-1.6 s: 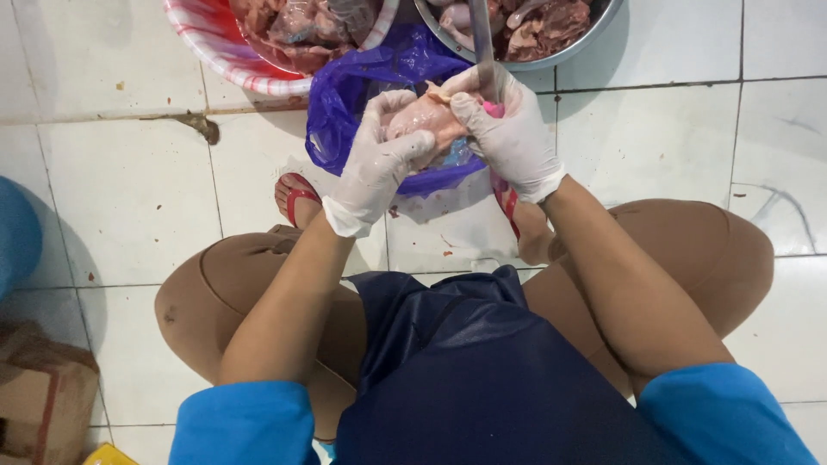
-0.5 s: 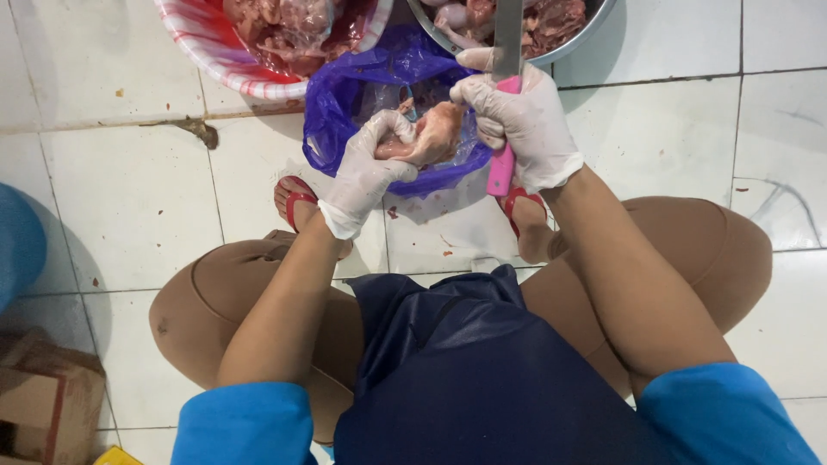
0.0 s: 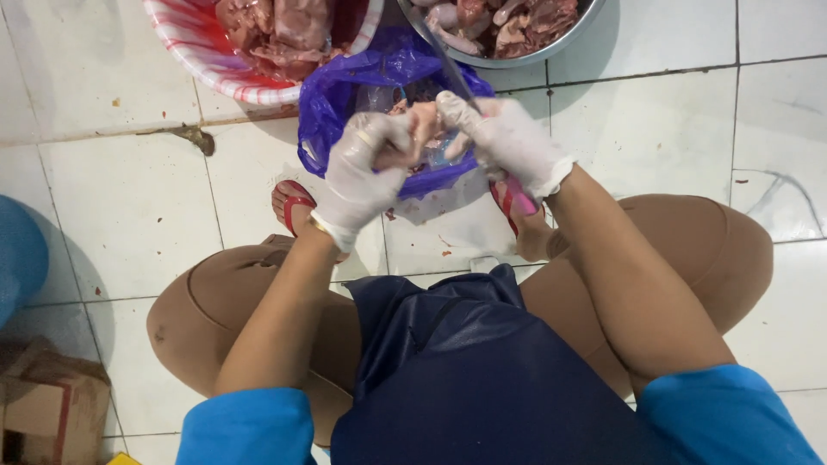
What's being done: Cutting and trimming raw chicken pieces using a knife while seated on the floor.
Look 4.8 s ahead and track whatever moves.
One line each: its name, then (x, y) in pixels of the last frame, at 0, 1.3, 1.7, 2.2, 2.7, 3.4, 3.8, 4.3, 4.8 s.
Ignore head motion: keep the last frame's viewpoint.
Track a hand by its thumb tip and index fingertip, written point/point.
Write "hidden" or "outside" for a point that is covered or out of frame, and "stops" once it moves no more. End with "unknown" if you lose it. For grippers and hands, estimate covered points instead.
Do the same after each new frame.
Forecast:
knife with pink handle: (470, 103) (543, 92) (513, 65) (510, 50) (468, 74) (447, 50) (463, 66) (415, 84) (442, 96)
bony raw chicken piece: hidden hidden hidden hidden hidden (345, 28) (323, 5) (404, 152) (414, 137)
left hand: (409, 162)/(407, 149) (393, 213)/(383, 199) (407, 176)/(417, 168) (419, 127)/(421, 131) (344, 58)/(317, 43) (334, 42)/(332, 17) (338, 28)/outside (404, 120)/(380, 99) (397, 117)/(384, 90)
right hand: (440, 96)/(448, 133) (516, 90)/(506, 89) (490, 79)/(483, 77) (482, 61)/(476, 52) (450, 84)/(463, 69) (445, 83)/(439, 72) (433, 71)/(445, 51) (400, 134)/(407, 114) (429, 138)/(418, 125)

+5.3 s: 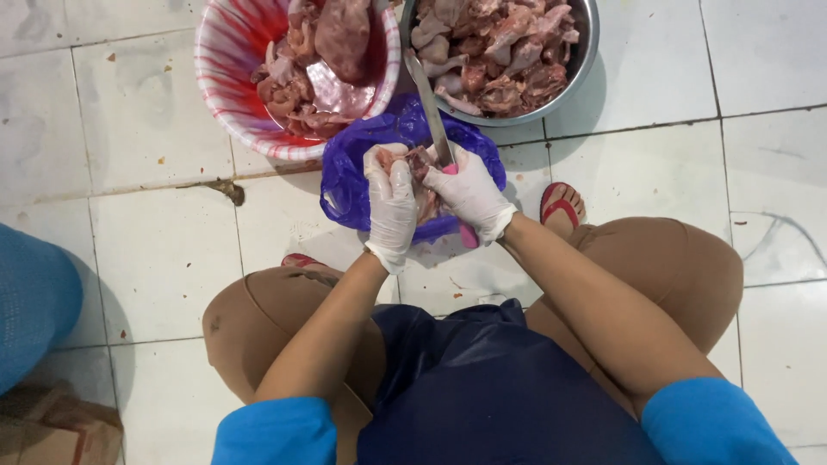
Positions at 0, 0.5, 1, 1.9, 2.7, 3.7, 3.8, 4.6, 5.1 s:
knife with pink handle: (441, 145) (435, 144) (425, 146) (435, 131) (438, 145) (413, 162) (419, 153) (410, 156) (414, 151)
bony raw chicken piece: (419, 178) (415, 177) (419, 181) (418, 182) (415, 157) (421, 180) (414, 171) (410, 152) (411, 168)
left hand: (400, 164)/(389, 147) (411, 156)/(384, 140) (404, 163)/(401, 153) (404, 150)/(407, 148) (418, 181)/(407, 153) (425, 164)/(429, 164) (428, 150)/(428, 153) (416, 163)/(391, 149) (403, 167)/(389, 164)
right hand: (419, 172)/(420, 163) (415, 161)/(417, 161) (410, 162)/(406, 140) (403, 179)/(409, 143) (403, 153)/(415, 135) (420, 185)/(420, 174) (424, 177)/(425, 170) (408, 174)/(415, 166) (423, 177)/(429, 169)

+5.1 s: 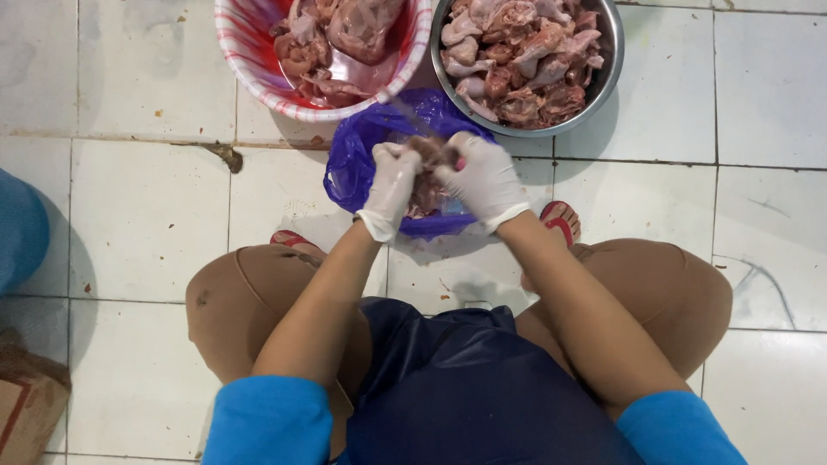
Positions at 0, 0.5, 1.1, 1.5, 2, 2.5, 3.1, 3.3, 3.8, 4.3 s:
knife with pink handle: (437, 142) (442, 139) (420, 146) (425, 129) (436, 137) (453, 131) (444, 137) (454, 147) (425, 178) (453, 157)
bony raw chicken piece: (428, 160) (417, 153) (420, 147) (422, 153) (419, 159) (407, 158) (432, 171) (424, 171) (422, 181) (429, 182)
left hand: (419, 158)/(404, 153) (414, 156)/(410, 143) (423, 167)/(410, 127) (446, 137)/(418, 112) (427, 164)/(424, 133) (395, 168)/(388, 147) (428, 190)/(439, 152) (420, 183)/(430, 145) (434, 190)/(435, 165) (439, 208)/(443, 158)
right hand: (441, 171)/(448, 163) (453, 147)/(451, 112) (422, 165)/(424, 126) (432, 147)/(429, 129) (437, 155)/(446, 125) (463, 133)/(451, 120) (447, 146)/(443, 133) (453, 155)/(447, 119) (428, 189)/(425, 130) (462, 141)/(438, 168)

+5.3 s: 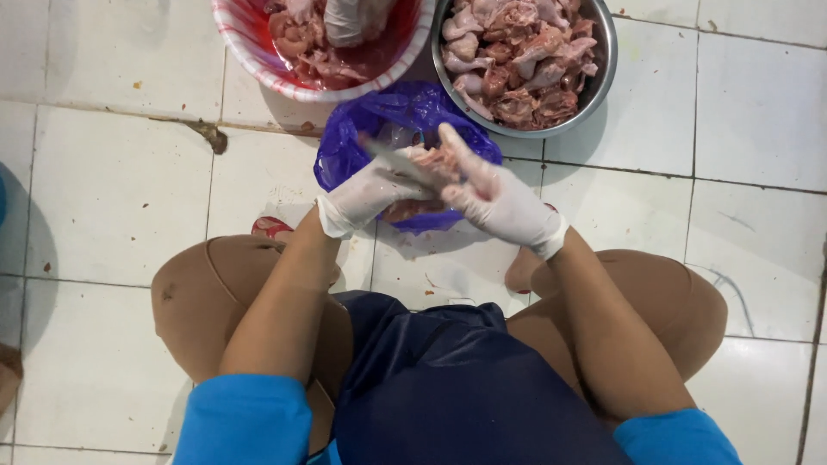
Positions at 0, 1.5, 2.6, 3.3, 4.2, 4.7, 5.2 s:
knife with pink handle: (424, 176) (421, 130) (419, 143) (411, 146) (502, 121) (471, 173) (430, 144)
bony raw chicken piece: (424, 174) (429, 156) (421, 167) (414, 171) (405, 175) (418, 171) (418, 168)
left hand: (443, 194)/(446, 157) (431, 153)/(427, 142) (432, 155)/(425, 138) (435, 152)/(425, 137) (388, 154)/(391, 154) (433, 173)/(413, 147) (435, 168)/(412, 151)
right hand: (437, 194)/(440, 125) (427, 150)/(434, 131) (424, 162)/(437, 137) (414, 164)/(416, 139) (507, 100)/(482, 125) (450, 162)/(451, 137) (435, 161)/(442, 136)

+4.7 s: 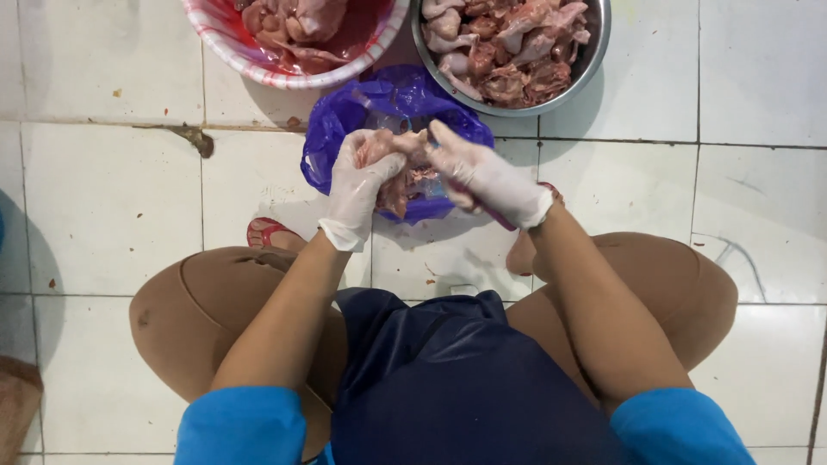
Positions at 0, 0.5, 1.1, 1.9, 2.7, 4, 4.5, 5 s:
knife with pink handle: (452, 161) (410, 133) (434, 121) (456, 132) (423, 120) (459, 129) stops
bony raw chicken piece: (397, 163) (400, 159) (392, 165) (400, 164) (404, 158) (405, 139) (450, 158) (425, 163)
left hand: (412, 165)/(390, 138) (418, 157)/(394, 140) (396, 157)/(401, 139) (393, 123)/(399, 120) (427, 161)/(409, 135) (372, 120)/(378, 111) (465, 192)/(472, 198) (423, 148)/(418, 133)
right hand: (427, 153)/(430, 124) (416, 150)/(422, 123) (437, 128)/(438, 116) (460, 103)/(464, 173) (435, 142)/(435, 114) (441, 165)/(427, 138) (464, 120)/(448, 134) (424, 139)/(428, 140)

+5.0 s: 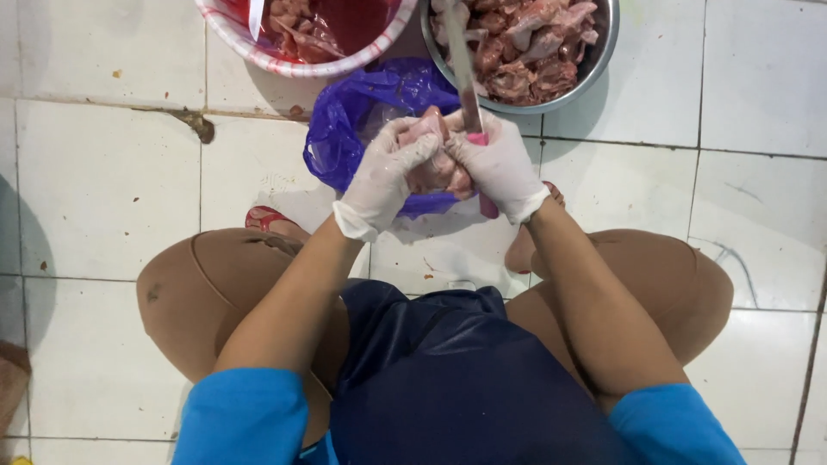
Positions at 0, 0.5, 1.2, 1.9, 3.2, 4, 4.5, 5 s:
knife with pink handle: (472, 116) (463, 135) (433, 141) (441, 130) (498, 86) (452, 162) (427, 102) (338, 71)
bony raw chicken piece: (434, 155) (413, 133) (409, 120) (410, 121) (431, 166) (388, 187) (325, 109) (297, 82)
left hand: (433, 140)/(427, 125) (388, 101)/(408, 103) (382, 100)/(386, 94) (378, 94)/(386, 88) (445, 147)/(443, 131) (396, 174)/(399, 169) (358, 87)/(354, 84) (319, 89)/(287, 48)
right hand: (435, 130)/(438, 132) (469, 102)/(467, 183) (444, 122)/(431, 144) (449, 108)/(421, 114) (495, 98)/(482, 69) (443, 180)/(455, 139) (412, 110)/(419, 101) (347, 82)/(351, 77)

